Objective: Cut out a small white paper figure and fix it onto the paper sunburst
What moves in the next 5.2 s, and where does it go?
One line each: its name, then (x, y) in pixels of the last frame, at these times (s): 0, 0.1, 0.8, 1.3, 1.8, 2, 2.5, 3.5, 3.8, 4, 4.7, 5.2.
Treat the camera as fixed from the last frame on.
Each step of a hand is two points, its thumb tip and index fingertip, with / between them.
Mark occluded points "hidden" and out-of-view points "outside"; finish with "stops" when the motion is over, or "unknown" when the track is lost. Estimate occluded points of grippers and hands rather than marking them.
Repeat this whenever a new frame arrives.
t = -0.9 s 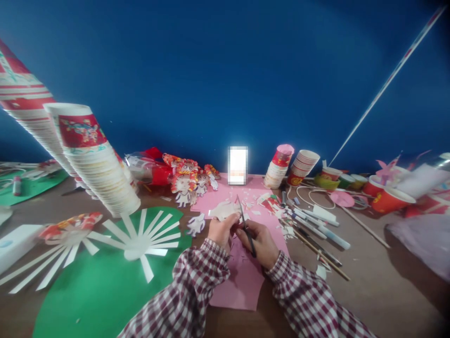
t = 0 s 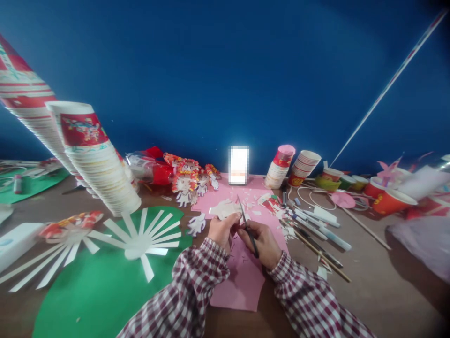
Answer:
small white paper figure being cut out: (225, 208) (225, 209) (225, 207) (224, 205) (223, 204) (223, 204) (225, 201) stops
left hand: (242, 213)/(237, 216) (242, 213)/(237, 216) (239, 213)/(233, 216) (238, 212)/(232, 215) (236, 213)/(229, 213) (232, 210)/(228, 211) (232, 210)/(229, 209) (228, 207)/(226, 209) stops
right hand: (238, 234)/(238, 235) (238, 235)/(238, 236) (238, 235)/(238, 236) (238, 235)/(240, 238) (237, 237)/(241, 241) (237, 237)/(240, 241) (237, 237)/(240, 240) (237, 238)/(240, 242) stops

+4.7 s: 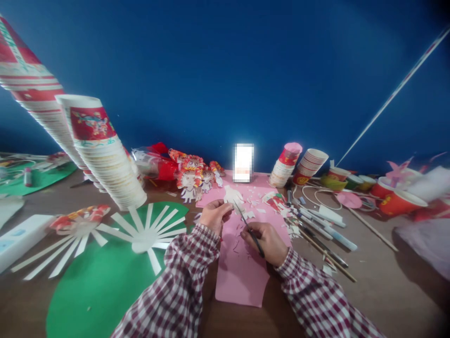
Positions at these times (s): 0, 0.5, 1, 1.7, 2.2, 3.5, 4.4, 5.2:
left hand: (234, 204)/(231, 205) (233, 203)/(231, 204) (234, 203)/(230, 204) (238, 208)/(234, 204) (240, 210)/(236, 204) (238, 205)/(236, 204) (242, 210)/(240, 204) (242, 209)/(239, 205)

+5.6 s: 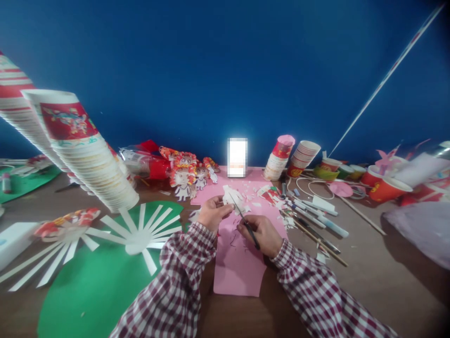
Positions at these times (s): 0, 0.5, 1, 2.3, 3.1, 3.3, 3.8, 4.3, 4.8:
right hand: (238, 228)/(242, 233) (239, 229)/(242, 233) (239, 230)/(241, 231) (241, 227)/(243, 230) (242, 223)/(245, 228) (242, 223)/(246, 228) (242, 222)/(246, 227) stops

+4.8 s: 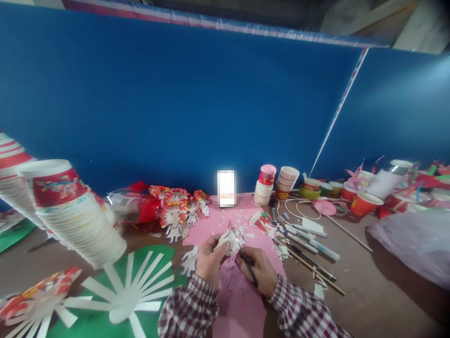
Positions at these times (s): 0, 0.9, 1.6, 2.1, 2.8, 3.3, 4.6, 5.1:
small white paper figure being cut out: (229, 242) (231, 245) (230, 245) (229, 246) (230, 246) (232, 248) (241, 255) (242, 253)
left hand: (231, 241)/(227, 236) (234, 240)/(229, 241) (233, 240)/(228, 241) (231, 239)/(228, 239) (232, 239)/(229, 239) (233, 241)/(230, 242) (238, 244)/(234, 245) (239, 244)/(235, 246)

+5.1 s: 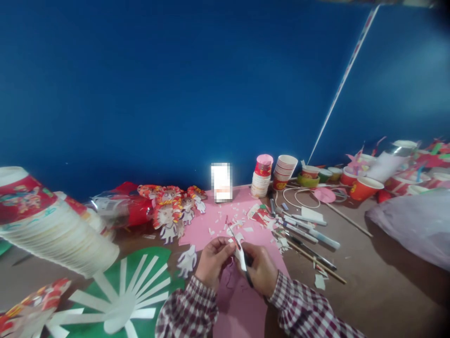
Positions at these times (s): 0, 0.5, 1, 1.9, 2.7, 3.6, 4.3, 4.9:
black-handled scissors: (243, 257) (243, 258) (240, 259) (240, 256) (241, 258) (252, 239) (250, 240) (236, 265)
small white paper figure being cut out: (239, 253) (239, 252) (234, 255) (236, 253) (235, 252) (229, 253) (236, 261) (217, 253)
left hand: (236, 244)/(232, 245) (235, 243)/(231, 244) (227, 239)/(225, 237) (227, 238)/(227, 239) (225, 238)/(226, 239) (227, 240)/(223, 238) (239, 248)/(236, 247) (217, 237)/(215, 236)
right hand: (238, 259)/(238, 264) (237, 258)/(239, 265) (237, 262)/(237, 266) (238, 262)/(241, 266) (241, 264)/(239, 266) (242, 244)/(241, 241) (241, 249)/(241, 242) (229, 280)/(232, 277)

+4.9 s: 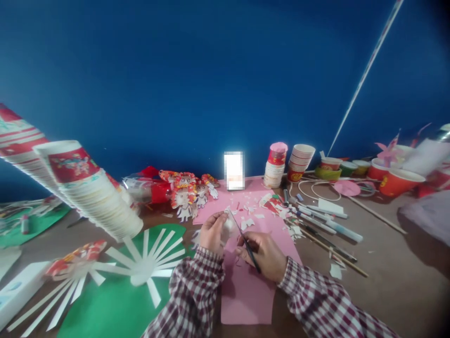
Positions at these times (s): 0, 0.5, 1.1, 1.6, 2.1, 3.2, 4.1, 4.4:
small white paper figure being cut out: (227, 228) (230, 231) (236, 233) (236, 234) (236, 235) (235, 235) stops
left hand: (227, 214)/(225, 214) (232, 215)/(230, 216) (238, 218)/(237, 220) stops
right hand: (238, 252)/(241, 251) (239, 247)/(242, 250) (240, 244)/(246, 247) stops

